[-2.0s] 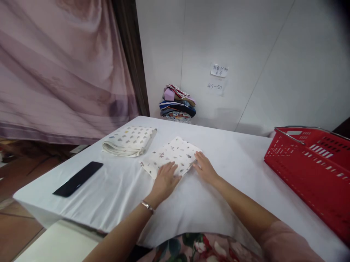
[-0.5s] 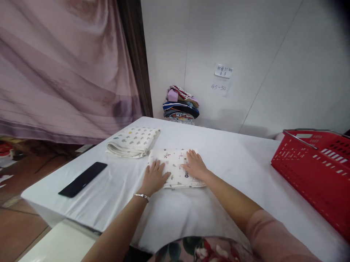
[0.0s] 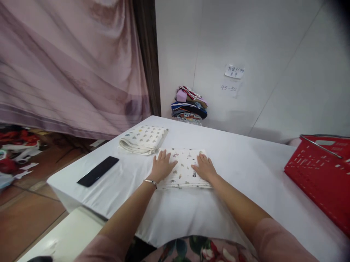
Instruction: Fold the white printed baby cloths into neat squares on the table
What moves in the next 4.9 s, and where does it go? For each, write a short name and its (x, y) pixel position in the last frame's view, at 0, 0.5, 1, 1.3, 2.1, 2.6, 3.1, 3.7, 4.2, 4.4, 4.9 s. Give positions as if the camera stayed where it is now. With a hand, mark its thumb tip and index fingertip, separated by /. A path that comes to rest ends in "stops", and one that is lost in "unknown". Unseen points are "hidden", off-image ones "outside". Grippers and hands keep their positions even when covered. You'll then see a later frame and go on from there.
white cloth with small mixed prints: (183, 167) (183, 167) (183, 168) (184, 168) (184, 168) (183, 168) (185, 165) (182, 165) (184, 165) (192, 162) (194, 178)
left hand: (175, 163)/(170, 155) (175, 161)/(169, 154) (160, 168)/(155, 163) (162, 172)/(155, 169) (162, 180)/(156, 168) (151, 187)/(163, 174) (157, 169)/(162, 159) (154, 177)/(162, 166) (164, 179)/(173, 170) (166, 166)/(172, 155) (178, 154)/(178, 154)
right hand: (193, 165)/(197, 157) (191, 156)/(196, 150) (206, 171)/(208, 160) (208, 177)/(211, 165) (203, 191)/(196, 183) (211, 189)/(198, 182) (197, 186)/(189, 172) (209, 173)/(200, 165) (213, 170)/(202, 163) (221, 163)/(213, 154) (212, 153)/(210, 149)

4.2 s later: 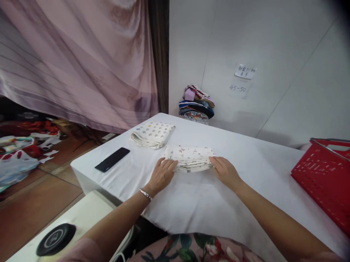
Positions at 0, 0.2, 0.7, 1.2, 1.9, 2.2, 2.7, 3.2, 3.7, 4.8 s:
white cloth with small mixed prints: (190, 158) (198, 155) (198, 173) (198, 173) (198, 173) (199, 173) (198, 172) (198, 173) (199, 173) (201, 169)
left hand: (170, 170)/(179, 163) (174, 157)/(180, 148) (184, 149)/(184, 149) (189, 150)/(188, 148) (190, 150)/(191, 153) (190, 150)/(191, 152) (188, 149)/(189, 150) (197, 155)/(198, 151) (196, 156)/(196, 150) (186, 150)/(184, 155)
right hand: (217, 166)/(207, 158) (226, 158)/(218, 149) (217, 151)/(215, 147) (209, 153)/(208, 151) (207, 152)/(206, 153) (207, 153)/(207, 154) (205, 151)/(205, 151) (204, 150)/(204, 152) (203, 157)/(204, 150) (230, 162)/(230, 155)

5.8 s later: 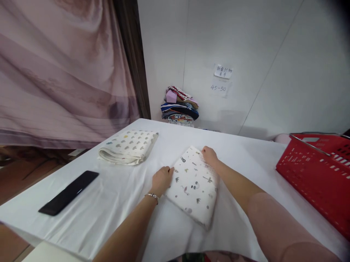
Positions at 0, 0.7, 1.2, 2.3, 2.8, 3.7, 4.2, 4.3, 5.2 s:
white cloth with small mixed prints: (193, 183) (194, 184) (193, 186) (201, 174) (202, 175) (197, 179) stops
left hand: (173, 168)/(170, 175) (172, 169)/(171, 175) (172, 168)/(170, 175) (181, 176)/(180, 182) (176, 191)/(177, 197) (177, 195)/(178, 198) stops
right hand: (202, 152)/(202, 154) (201, 152)/(200, 153) (190, 158)/(190, 152) (210, 172)/(208, 163) (188, 209)/(183, 193) (183, 149)/(184, 152) (183, 150)/(185, 154) (184, 149)/(185, 153) (183, 151)/(184, 150)

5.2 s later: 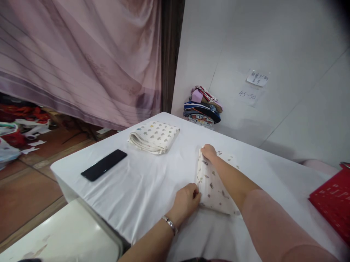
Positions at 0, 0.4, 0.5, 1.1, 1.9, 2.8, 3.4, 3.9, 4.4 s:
white cloth with small mixed prints: (215, 183) (219, 185) (219, 184) (221, 178) (235, 188) (238, 179) (237, 176) (236, 179) (221, 186)
left hand: (197, 195)/(197, 198) (197, 195)/(197, 197) (197, 194)/(197, 197) (197, 192)/(196, 195) (222, 209)/(219, 210) (208, 166)/(205, 165) (208, 163)/(204, 165) (211, 165)/(207, 164) unknown
right hand: (204, 151)/(203, 151) (202, 152)/(201, 153) (198, 160)/(199, 155) (216, 193)/(213, 177) (267, 194)/(269, 189) (269, 180)/(273, 174) (253, 191)/(248, 185) (252, 174)/(253, 167) (241, 185)/(242, 185)

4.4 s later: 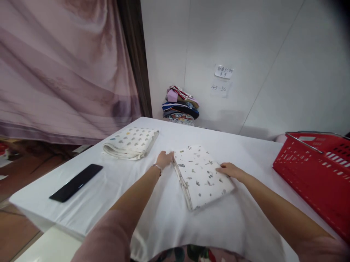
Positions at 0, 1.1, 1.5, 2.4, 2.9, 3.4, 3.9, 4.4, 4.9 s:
white cloth with small mixed prints: (201, 176) (205, 182) (210, 186) (250, 169) outside hidden hidden hidden hidden
right hand: (215, 170)/(218, 171) (212, 168)/(214, 166) (206, 175)/(210, 175) (266, 174)/(258, 157) outside outside (249, 186)/(242, 184) (195, 216)/(195, 221) (196, 203)/(192, 204)

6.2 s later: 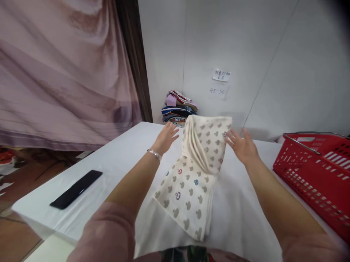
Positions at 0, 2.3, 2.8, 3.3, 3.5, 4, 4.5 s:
cream mushroom-print cloth: (194, 175) (199, 177) (202, 193) (193, 183) (191, 179) (201, 184) (197, 196)
left hand: (174, 128)/(173, 125) (129, 171)/(130, 173) unknown

